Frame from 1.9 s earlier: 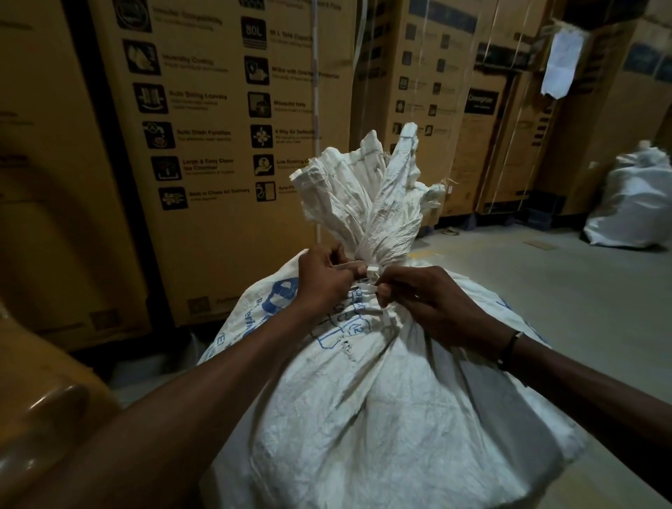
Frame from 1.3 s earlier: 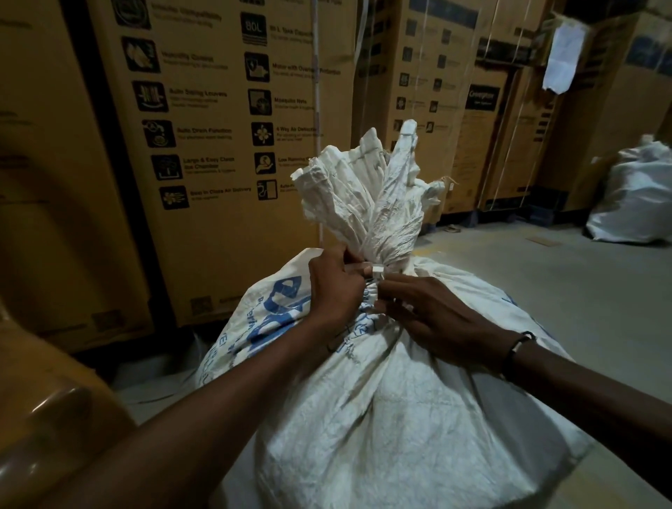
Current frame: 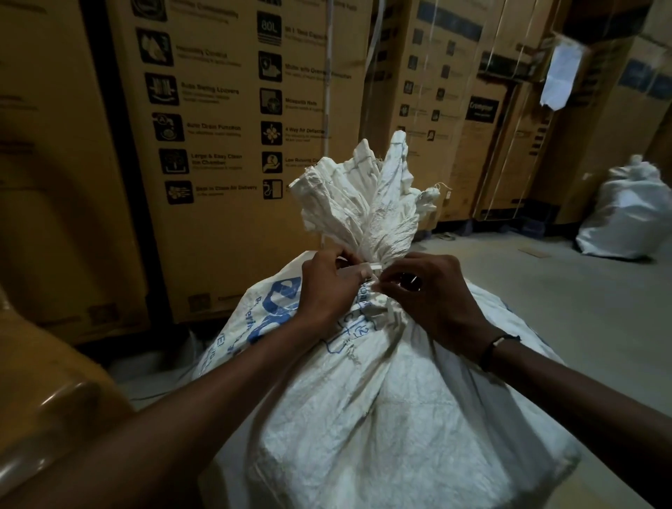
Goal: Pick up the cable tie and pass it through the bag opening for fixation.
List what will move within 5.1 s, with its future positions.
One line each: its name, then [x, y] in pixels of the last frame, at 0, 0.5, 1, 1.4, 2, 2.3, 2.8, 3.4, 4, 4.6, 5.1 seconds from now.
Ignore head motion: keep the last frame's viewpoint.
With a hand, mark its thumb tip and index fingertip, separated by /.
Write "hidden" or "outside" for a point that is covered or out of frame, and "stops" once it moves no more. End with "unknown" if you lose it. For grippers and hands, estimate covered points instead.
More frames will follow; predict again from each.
white woven sack with blue print: [386, 367] [381, 367] [383, 368] [383, 368] [382, 369] [382, 370] [383, 371] [387, 369] [398, 371] [399, 385] [404, 384]
white plastic cable tie: [371, 272] [362, 272] [368, 270] [364, 272] [363, 271] [365, 271] [365, 271] [368, 274] [384, 280] [394, 305] [395, 304]
left hand: [367, 270]/[364, 269] [363, 268]/[359, 265] [364, 267]/[362, 264] [363, 272]/[365, 268] [364, 266]/[361, 267] [373, 268]/[368, 268] [359, 275]/[363, 266] [366, 276]/[365, 270] [373, 282]/[378, 276] [376, 270]/[388, 299] [403, 292]/[396, 293]
right hand: [374, 286]/[383, 284] [364, 283]/[377, 280] [380, 272]/[379, 257] [359, 288]/[379, 269] [364, 277]/[376, 269] [369, 273]/[378, 268] [377, 273]/[377, 264] [375, 283]/[356, 236] [393, 297]/[369, 235] [402, 320]/[442, 288] [403, 315]/[435, 291]

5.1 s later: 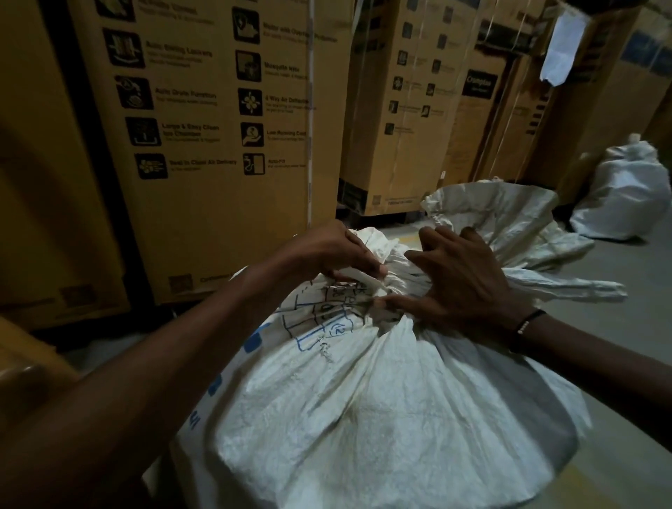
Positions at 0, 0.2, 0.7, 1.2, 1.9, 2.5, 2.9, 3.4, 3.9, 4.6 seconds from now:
left hand: [384, 270]/[377, 271] [372, 270]/[376, 273] [377, 265]/[370, 262] [374, 262]/[373, 262] [370, 261]/[377, 269] [371, 265]/[379, 274] [360, 264]/[374, 272] [368, 272]/[367, 262] [370, 275]/[367, 264] [367, 269]/[368, 261]
right hand: [381, 294]/[419, 270] [383, 288]/[413, 269] [390, 268]/[399, 239] [390, 266]/[389, 253] [386, 266]/[386, 250] [387, 260]/[381, 241] [385, 257]/[380, 261] [384, 264]/[381, 264] [403, 264]/[383, 261] [382, 268]/[386, 256]

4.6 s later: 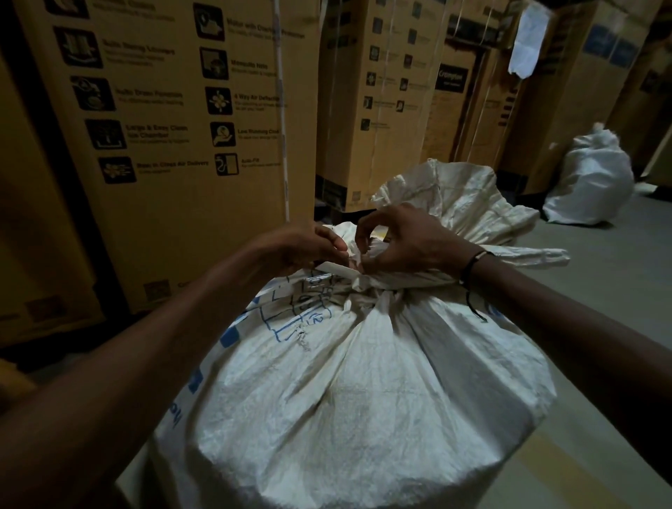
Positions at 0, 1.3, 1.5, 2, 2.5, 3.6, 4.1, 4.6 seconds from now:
left hand: [343, 264]/[344, 256] [348, 270]/[344, 261] [347, 272]/[344, 262] [359, 271]/[352, 254] [349, 276]/[346, 262] [346, 273]/[344, 260] [342, 274]/[343, 260] [358, 270]/[344, 263]
right hand: [356, 263]/[360, 251] [363, 274]/[350, 259] [375, 272]/[350, 258] [381, 261]/[360, 248] [372, 267]/[356, 265] [359, 268]/[361, 258] [361, 275]/[356, 258] [362, 274]/[356, 258]

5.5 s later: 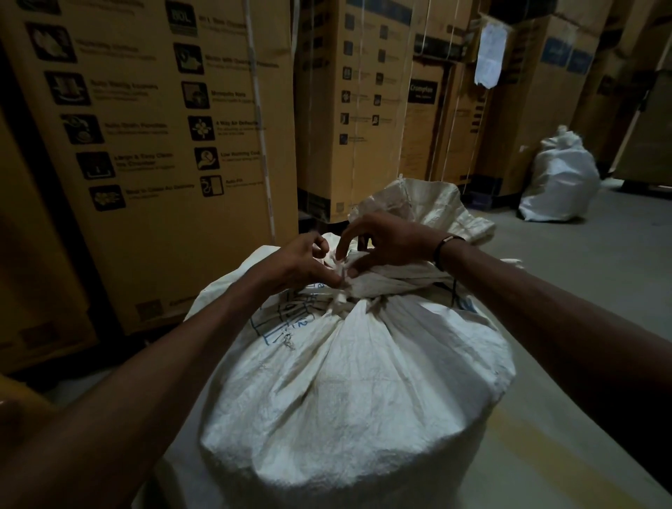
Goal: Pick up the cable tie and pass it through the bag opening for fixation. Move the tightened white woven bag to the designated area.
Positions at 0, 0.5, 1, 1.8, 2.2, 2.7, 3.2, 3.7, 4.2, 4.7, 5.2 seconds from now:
white woven sack with blue print: [344, 365] [344, 358] [351, 339] [337, 230] [336, 181] [340, 179] [343, 216] [327, 207] [332, 217] [321, 189] [320, 170]
white plastic cable tie: [341, 288] [339, 284] [337, 268] hidden hidden hidden hidden hidden hidden hidden hidden
left hand: [337, 286]/[328, 255] [343, 286]/[324, 244] [343, 226]/[336, 213] [390, 193]/[379, 200] [399, 155]/[382, 154] [395, 162]/[384, 158] [360, 203]/[370, 194] [348, 178]/[342, 181] [303, 213]/[325, 191] [286, 174]/[298, 162] [274, 163]/[296, 145]
right hand: [352, 267]/[341, 253] [363, 252]/[356, 232] [397, 182]/[403, 158] [446, 155]/[443, 172] [441, 157]/[439, 164] [422, 169]/[419, 169] [394, 214]/[390, 227] [355, 213]/[345, 223] [363, 222]/[356, 206] [332, 193]/[347, 180] [342, 168]/[361, 162]

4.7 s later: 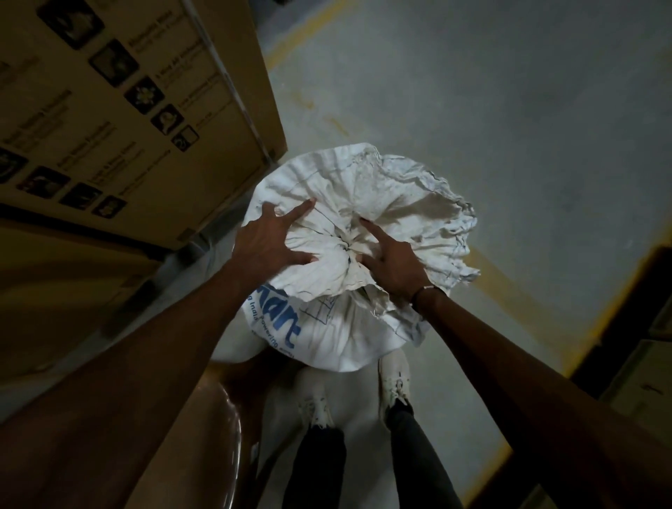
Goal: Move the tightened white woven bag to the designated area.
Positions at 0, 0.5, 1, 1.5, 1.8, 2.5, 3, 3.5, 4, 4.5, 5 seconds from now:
white woven sack with blue print: [349, 257] [350, 258] [362, 260] [357, 254] [355, 254] [354, 251] [350, 250] [356, 253] [373, 271] [572, 363] hidden
left hand: [322, 260]/[312, 198] [310, 253]/[311, 195] [366, 274]/[306, 205] [352, 263]/[266, 218] [361, 212]/[282, 179] [364, 165]/[355, 176] [358, 143]/[359, 161] [366, 174]/[365, 187] [404, 177]/[392, 180] [661, 40]/[630, 38] unknown
right hand: [356, 254]/[361, 215] [366, 255]/[377, 217] [461, 250]/[497, 260] [419, 244]/[470, 217] [395, 228]/[443, 199] [362, 198]/[369, 179] [361, 182]/[366, 172] [376, 181]/[374, 185] [423, 167]/[399, 191] outside/[670, 36] unknown

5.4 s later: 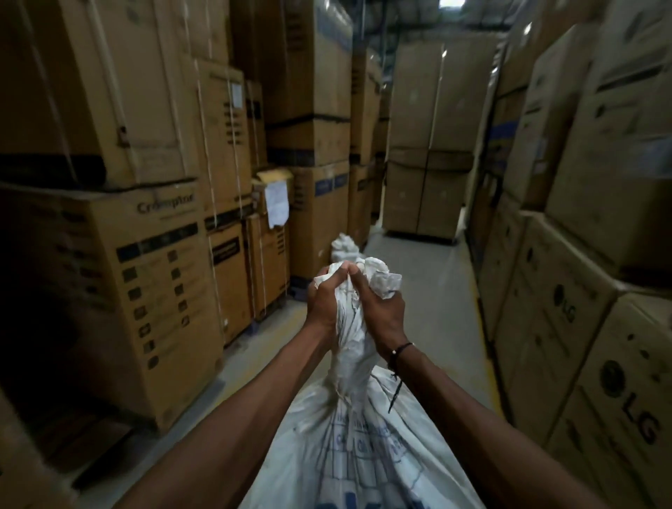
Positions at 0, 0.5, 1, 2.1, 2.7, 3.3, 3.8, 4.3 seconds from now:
white woven sack with blue print: [355, 436] [390, 305] [416, 258] [419, 209] [401, 214] [363, 227] [334, 234] [311, 247]
left hand: [351, 265]/[352, 269] [401, 189]/[403, 196] [424, 175]/[423, 179] [419, 158]/[419, 160] [386, 173]/[382, 177] [345, 199]/[342, 201] [315, 216]/[312, 222] [295, 239]/[293, 243]
right hand: [351, 272]/[357, 281] [400, 190]/[403, 201] [425, 174]/[426, 179] [420, 157]/[420, 160] [389, 173]/[387, 175] [347, 198]/[346, 200] [317, 216]/[316, 219] [298, 236]/[297, 241]

